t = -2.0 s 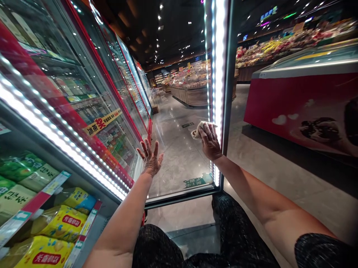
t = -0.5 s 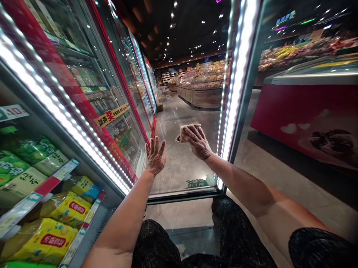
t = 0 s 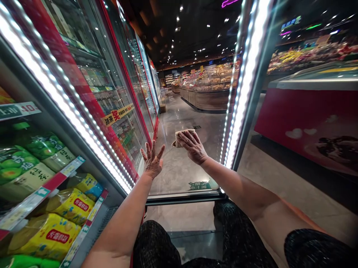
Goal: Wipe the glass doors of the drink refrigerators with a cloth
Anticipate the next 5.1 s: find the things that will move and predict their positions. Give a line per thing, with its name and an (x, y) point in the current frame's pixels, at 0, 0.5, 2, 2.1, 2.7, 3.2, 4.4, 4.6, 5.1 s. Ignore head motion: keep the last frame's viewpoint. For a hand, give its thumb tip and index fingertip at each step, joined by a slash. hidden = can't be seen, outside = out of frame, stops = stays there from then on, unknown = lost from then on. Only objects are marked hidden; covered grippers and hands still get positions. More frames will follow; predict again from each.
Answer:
beige cleaning cloth: (184, 138) (175, 138) (148, 144) (147, 150) (134, 153) (125, 153) (101, 136) (102, 141) (108, 143)
left hand: (160, 160)/(164, 145) (152, 160)/(151, 144) (133, 164)/(132, 150) (133, 165)/(132, 151) (125, 167)/(121, 152) (120, 169)/(115, 157) (104, 158)/(96, 144) (104, 158)/(94, 144) (107, 160)/(99, 145)
right hand: (188, 146)/(177, 140) (179, 147)/(168, 140) (151, 152)/(140, 146) (150, 156)/(139, 152) (137, 158)/(125, 156) (127, 159)/(117, 156) (103, 146)/(92, 144) (102, 149)/(93, 148) (112, 148)/(99, 149)

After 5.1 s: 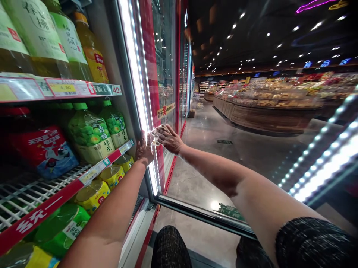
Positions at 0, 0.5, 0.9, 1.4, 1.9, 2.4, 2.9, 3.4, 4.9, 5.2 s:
beige cleaning cloth: (159, 135) (169, 123) (177, 132) (187, 129) (200, 133) (218, 134) (228, 137) (246, 140) (284, 156) (307, 141)
left hand: (151, 149)/(148, 134) (152, 150)/(152, 134) (157, 145)/(156, 128) (160, 146)/(157, 127) (164, 144)/(165, 126) (178, 146)/(183, 129) (182, 151)/(185, 133) (195, 150)/(195, 132) (215, 150)/(205, 128) (217, 151)/(205, 129)
right hand: (160, 140)/(150, 137) (171, 132)/(159, 129) (178, 138)/(167, 135) (188, 138)/(178, 133) (202, 143)/(191, 137) (217, 145)/(208, 137) (228, 148)/(219, 139) (245, 151)/(238, 141) (279, 162)/(283, 152) (296, 153)/(300, 139)

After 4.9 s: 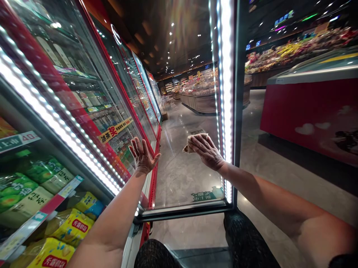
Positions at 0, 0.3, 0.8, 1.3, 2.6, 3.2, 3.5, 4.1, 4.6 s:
beige cleaning cloth: (196, 142) (202, 127) (210, 124) (224, 118) (208, 117) (202, 116) (194, 120) (179, 117) (166, 121)
left hand: (159, 154)/(142, 139) (160, 155)/(143, 140) (161, 155)/(144, 141) (161, 155)/(144, 142) (170, 145)/(162, 130) (169, 146)/(163, 131) (169, 146)/(162, 131) (157, 151)/(155, 136) (141, 154)/(138, 140)
right hand: (198, 147)/(190, 141) (204, 137)/(195, 128) (211, 134)/(203, 124) (222, 129)/(214, 118) (209, 128)/(202, 117) (199, 128)/(191, 118) (193, 131)/(183, 121) (179, 128)/(170, 118) (168, 132)/(157, 124)

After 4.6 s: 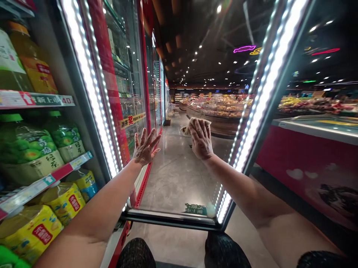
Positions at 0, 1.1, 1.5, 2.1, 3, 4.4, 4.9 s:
beige cleaning cloth: (196, 127) (170, 146) (165, 144) (153, 140) (134, 142) (112, 129) (119, 124)
left hand: (158, 149)/(160, 135) (150, 150)/(150, 135) (147, 153)/(147, 138) (137, 155)/(139, 142) (121, 151)/(120, 137) (110, 151)/(105, 134) (113, 135)/(111, 118)
right hand: (193, 137)/(187, 126) (173, 150)/(162, 144) (168, 148)/(158, 141) (157, 145)/(145, 140) (137, 147)/(125, 143) (112, 136)/(103, 135) (119, 130)/(107, 130)

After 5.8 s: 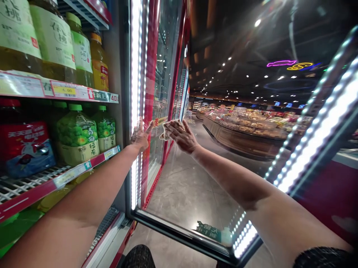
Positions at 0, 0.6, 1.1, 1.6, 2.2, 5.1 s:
beige cleaning cloth: (171, 130) (191, 127) (207, 131) (213, 138) (227, 141) (315, 149)
left hand: (145, 139)/(152, 121) (171, 141)/(173, 127) (173, 142)/(171, 127) (175, 143)/(171, 126) (179, 142)/(173, 126) (222, 153)/(222, 134)
right hand: (173, 135)/(161, 130) (190, 136)/(180, 126) (206, 140)/(198, 129) (213, 147)/(205, 136) (227, 147)/(219, 137) (302, 157)/(301, 141)

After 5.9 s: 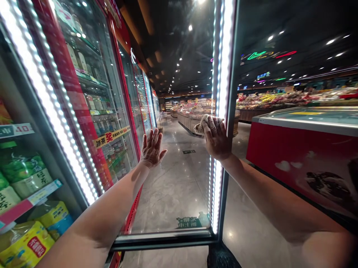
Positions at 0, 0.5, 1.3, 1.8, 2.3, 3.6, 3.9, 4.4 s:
beige cleaning cloth: (207, 125) (199, 130) (185, 121) (173, 127) (161, 129) (139, 120) (132, 136) (124, 142)
left hand: (165, 149)/(161, 133) (164, 148)/(162, 133) (148, 137)/(144, 122) (146, 140)/(143, 124) (142, 142)/(142, 127) (116, 147)/(117, 134) (115, 147)/(116, 134) (102, 146)/(95, 131)
right hand: (207, 132)/(203, 119) (199, 138)/(191, 131) (185, 130)/(177, 118) (174, 135)/(165, 125) (163, 136)/(153, 127) (142, 130)/(131, 121) (138, 142)/(125, 137) (129, 148)/(115, 145)

